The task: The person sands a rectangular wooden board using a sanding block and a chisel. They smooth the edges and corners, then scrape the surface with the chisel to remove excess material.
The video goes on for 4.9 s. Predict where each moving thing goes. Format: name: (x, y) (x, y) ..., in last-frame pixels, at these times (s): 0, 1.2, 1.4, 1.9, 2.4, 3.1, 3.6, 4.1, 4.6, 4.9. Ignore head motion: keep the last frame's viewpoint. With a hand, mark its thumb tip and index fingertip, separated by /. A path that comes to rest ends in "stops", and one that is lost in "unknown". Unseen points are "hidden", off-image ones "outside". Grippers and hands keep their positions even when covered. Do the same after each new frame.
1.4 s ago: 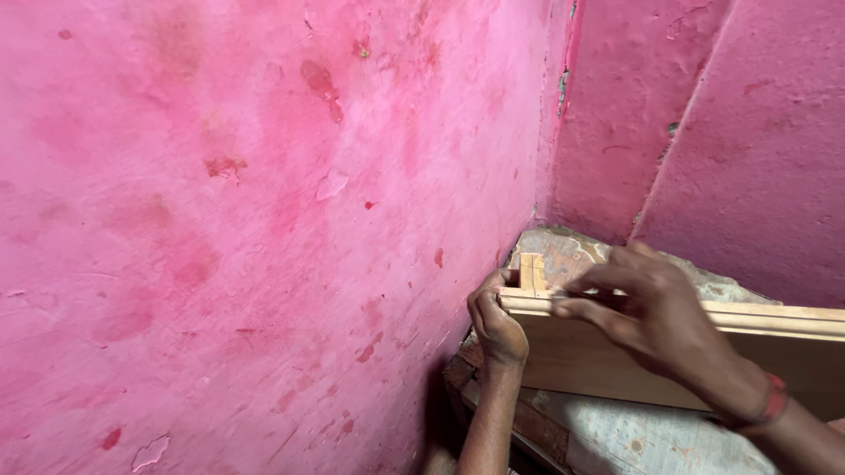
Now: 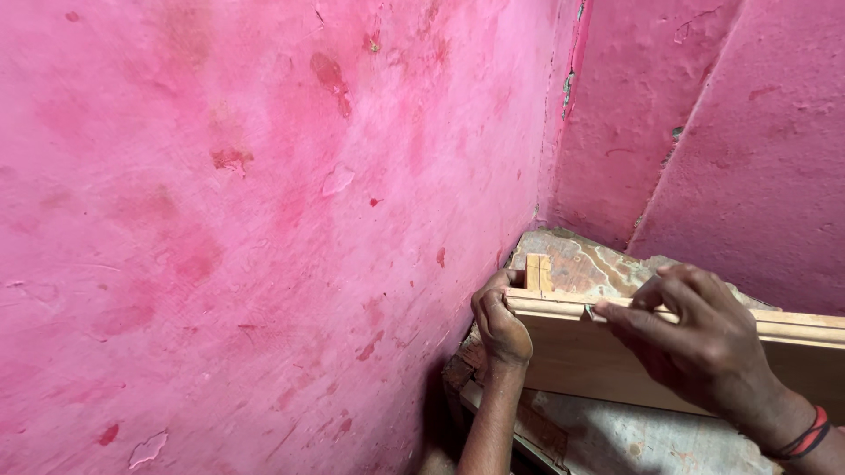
small folded piece of sandpaper: (593, 313) (529, 312) (568, 310) (637, 320) (533, 307) (592, 306) (511, 297) (729, 316) (572, 300) (826, 320)
right hand: (612, 325)/(601, 309) (553, 327)/(528, 305) (591, 331)/(568, 303) (656, 343)/(636, 315) (558, 321)/(539, 305) (623, 324)/(605, 306) (545, 309)/(528, 293) (751, 332)/(738, 307) (595, 311)/(585, 299) (843, 340)/(821, 307)

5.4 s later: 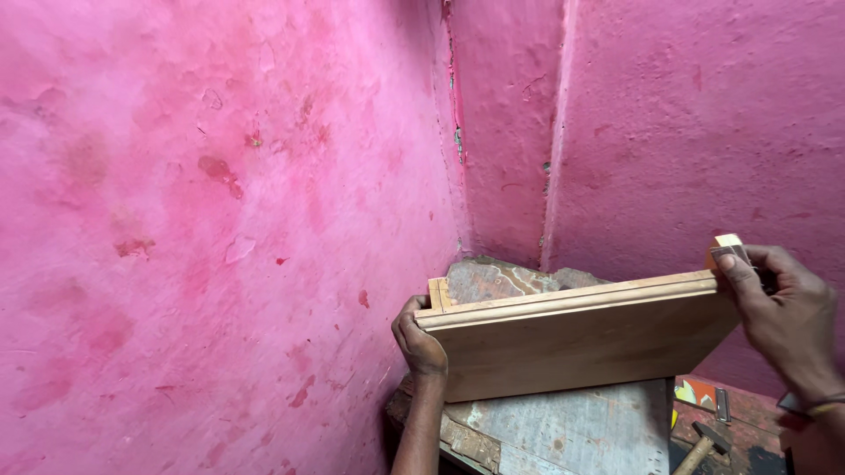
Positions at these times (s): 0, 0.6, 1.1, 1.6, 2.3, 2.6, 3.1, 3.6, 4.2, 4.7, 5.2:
wooden board with two short legs: (574, 336) (587, 340) (569, 328) (574, 319) (572, 312) (570, 310) (568, 315) (569, 312) (565, 313) stops
small folded piece of sandpaper: (729, 256) (734, 252) (690, 211) (521, 317) (520, 321) (523, 316) (530, 316) (480, 343) (472, 344) (495, 329) (488, 335)
left hand: (408, 309)/(438, 305) (452, 287)/(455, 276) (446, 316)/(460, 315) (437, 313)/(454, 311) stops
right hand: (728, 260)/(729, 261) (734, 255)/(733, 260) (692, 210)/(683, 212) (528, 333)/(532, 310) (514, 340)/(514, 331) (523, 334)/(523, 320) (520, 334)/(519, 318) (473, 367)/(474, 346) (473, 364)/(474, 346) (493, 348)/(494, 332) (479, 354)/(484, 338)

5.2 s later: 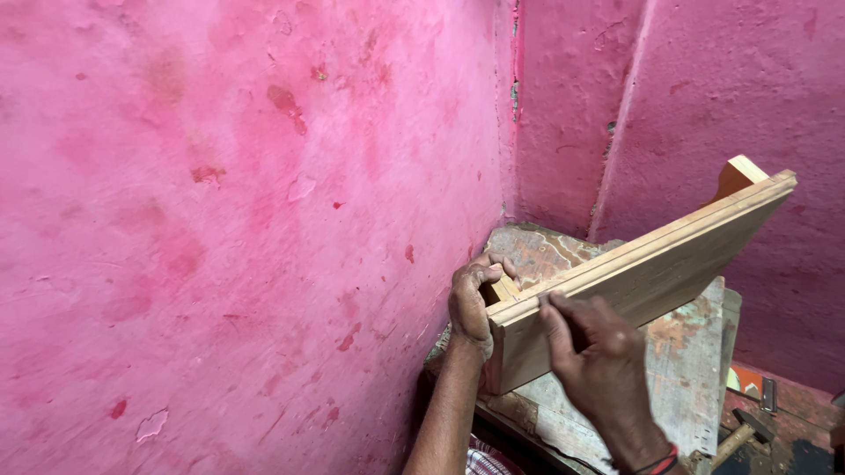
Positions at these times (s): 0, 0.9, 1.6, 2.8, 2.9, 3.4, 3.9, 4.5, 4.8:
small folded piece of sandpaper: (549, 298) (537, 306) (557, 295) (507, 316) (547, 302) (581, 286) (595, 283) (517, 314) (583, 277)
right hand: (540, 317)/(545, 301) (533, 325)/(534, 311) (552, 310)/(554, 295) (510, 337)/(512, 316) (550, 318)/(552, 300) (574, 304)/(575, 286) (592, 300)/(595, 291) (523, 326)/(525, 306) (576, 292)/(578, 277)

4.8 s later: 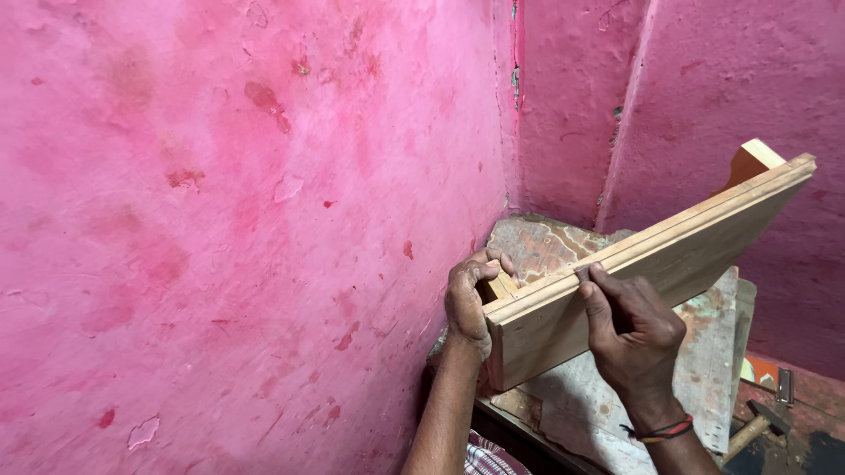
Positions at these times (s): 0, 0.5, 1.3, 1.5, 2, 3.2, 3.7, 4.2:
wooden board with two short legs: (639, 273) (646, 273) (646, 278) (634, 281) (601, 294) (586, 303) (585, 301) (596, 291)
small folded piece of sandpaper: (586, 273) (633, 253) (664, 239) (661, 242) (635, 256) (685, 231) (683, 239) (521, 275)
left hand: (489, 267)/(508, 270) (490, 267)/(510, 269) (613, 290)/(579, 262) (617, 291)/(573, 262) (567, 298)/(520, 274) (557, 308)/(518, 271) (516, 321)/(473, 284) (510, 320)/(471, 286)
right hand: (579, 289)/(581, 273) (634, 262)/(637, 249) (668, 249)/(672, 231) (665, 258)/(667, 240) (634, 271)/(637, 250) (710, 242)/(706, 217) (713, 248)/(699, 226) (551, 279)/(532, 262)

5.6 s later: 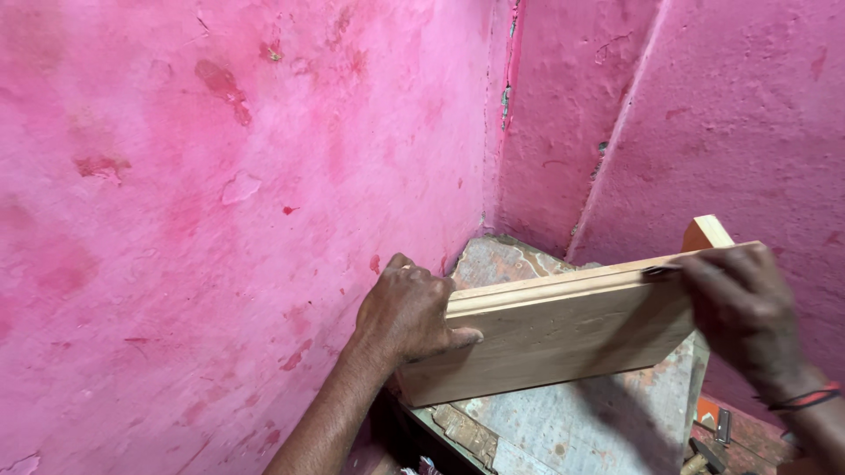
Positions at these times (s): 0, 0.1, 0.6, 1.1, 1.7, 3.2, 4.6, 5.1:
small folded piece of sandpaper: (660, 273) (595, 282) (463, 304) (652, 266) (433, 313) (365, 315) (369, 317) (624, 279)
left hand: (475, 348)/(441, 304) (477, 348)/(439, 305) (453, 342)/(440, 300) (449, 340)/(433, 291) (436, 344)/(443, 288) (371, 297)/(406, 272) stops
right hand: (677, 279)/(672, 259) (628, 289)/(617, 268) (500, 312)/(476, 287) (682, 274)/(677, 252) (475, 321)/(450, 297) (400, 327)/(381, 309) (403, 322)/(387, 309) (662, 294)/(642, 260)

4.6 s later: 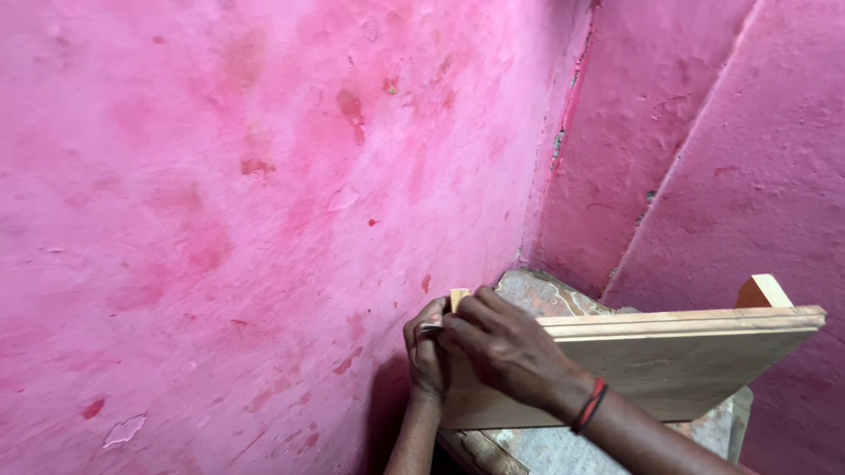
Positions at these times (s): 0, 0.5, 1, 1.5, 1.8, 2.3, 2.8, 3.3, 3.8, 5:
wooden board with two short legs: (607, 367) (598, 369) (601, 363) (643, 366) (617, 366) (622, 362) (625, 357) (627, 359) (627, 357) (614, 356)
small folded piece of sandpaper: (430, 329) (675, 323) outside outside outside (761, 327) (783, 315) (774, 319) (752, 319) (792, 320)
left hand: (426, 315)/(462, 297) (428, 314)/(461, 298) (416, 304)/(447, 288) (506, 295)/(505, 274) (609, 342)/(562, 312) (625, 368)/(576, 326) (626, 366)/(574, 327) (627, 365)/(577, 323) (629, 366)/(578, 324) (694, 366)/(654, 325)
right hand: (462, 337)/(449, 323) (713, 343)/(696, 307) outside outside outside (772, 327)/(757, 318) (784, 334)/(772, 315) (774, 335)/(765, 315) (750, 340)/(746, 318) (794, 337)/(792, 312)

